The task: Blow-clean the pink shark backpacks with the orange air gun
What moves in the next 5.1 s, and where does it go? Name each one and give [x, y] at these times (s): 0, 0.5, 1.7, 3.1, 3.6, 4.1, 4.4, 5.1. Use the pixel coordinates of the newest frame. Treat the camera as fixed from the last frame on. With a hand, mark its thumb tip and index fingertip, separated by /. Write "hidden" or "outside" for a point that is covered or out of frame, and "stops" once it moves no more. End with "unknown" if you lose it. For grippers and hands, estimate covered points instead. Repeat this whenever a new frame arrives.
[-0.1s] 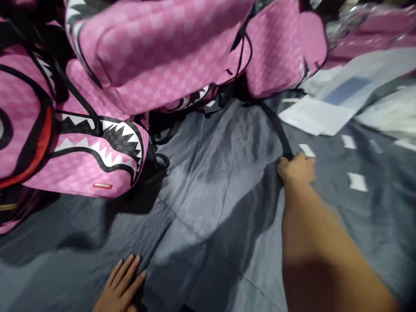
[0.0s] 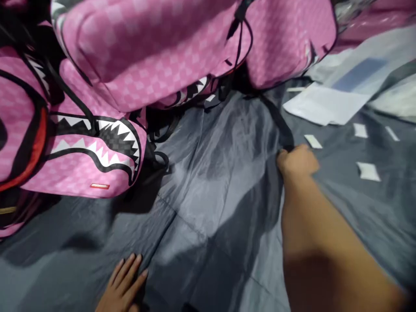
pink shark backpack: [289, 39] outside hidden hidden hidden hidden hidden hidden
left hand: [137, 307]/[144, 273] [130, 282]/[142, 267] unknown
right hand: [280, 151]/[290, 153] [237, 266]/[232, 264] unknown

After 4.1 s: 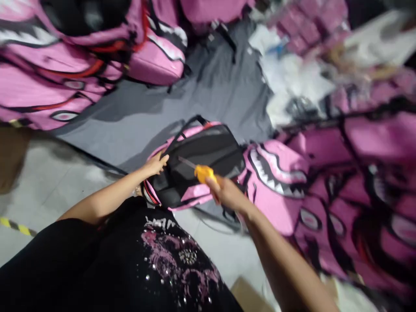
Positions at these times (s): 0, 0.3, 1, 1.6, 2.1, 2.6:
orange air gun: [205, 175] [224, 174] [258, 219] [256, 222] [213, 240] [184, 214]
pink shark backpack: [194, 165] [202, 161] [215, 173] [204, 177] [202, 175] hidden
left hand: [168, 155]/[165, 153] [176, 163]/[174, 149] [189, 198]/[194, 177] [187, 187]/[190, 184] [171, 164]/[171, 161] unknown
right hand: [205, 174]/[207, 186] [221, 176]/[216, 184] [249, 225]/[241, 228] [253, 228]/[247, 237] [212, 246]/[209, 247] [178, 213]/[183, 216]

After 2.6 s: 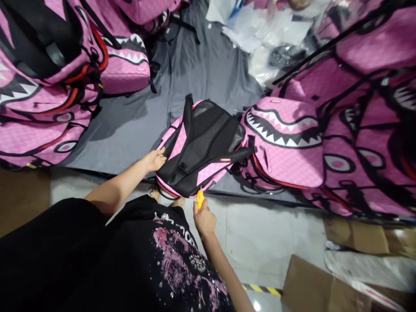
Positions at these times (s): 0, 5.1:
orange air gun: [200, 200] [212, 215]
right hand: [194, 201]/[200, 203] [213, 220]/[202, 224]

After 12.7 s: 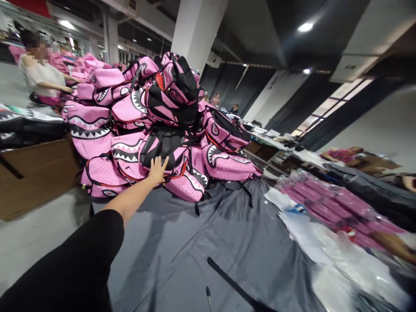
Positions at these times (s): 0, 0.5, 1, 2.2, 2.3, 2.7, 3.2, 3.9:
orange air gun: hidden hidden outside [215, 299] outside [201, 282] [193, 293] [191, 294]
pink shark backpack: [162, 154] [170, 176] outside [176, 286] [176, 289] [178, 288] [181, 291] [187, 283]
left hand: [165, 180]/[166, 157] [168, 204]/[178, 195] outside [148, 311]/[157, 279] [149, 310]/[157, 277] outside/[156, 279] [183, 245]/[186, 242] [182, 241]/[182, 242]

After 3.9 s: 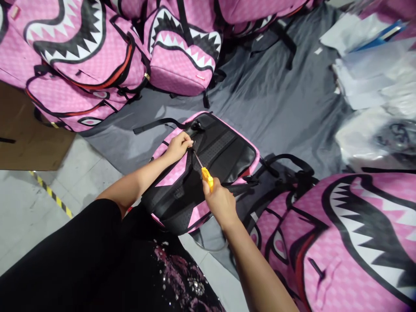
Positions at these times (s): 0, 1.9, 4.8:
pink shark backpack: [202, 172] [106, 148] [106, 148]
grey table cloth: [240, 100] [113, 155] [125, 161]
left hand: [191, 142]/[190, 143] [101, 172]/[101, 174] [104, 181]/[102, 182]
right hand: [204, 183]/[210, 186] [97, 174]/[100, 175] [121, 172]/[125, 172]

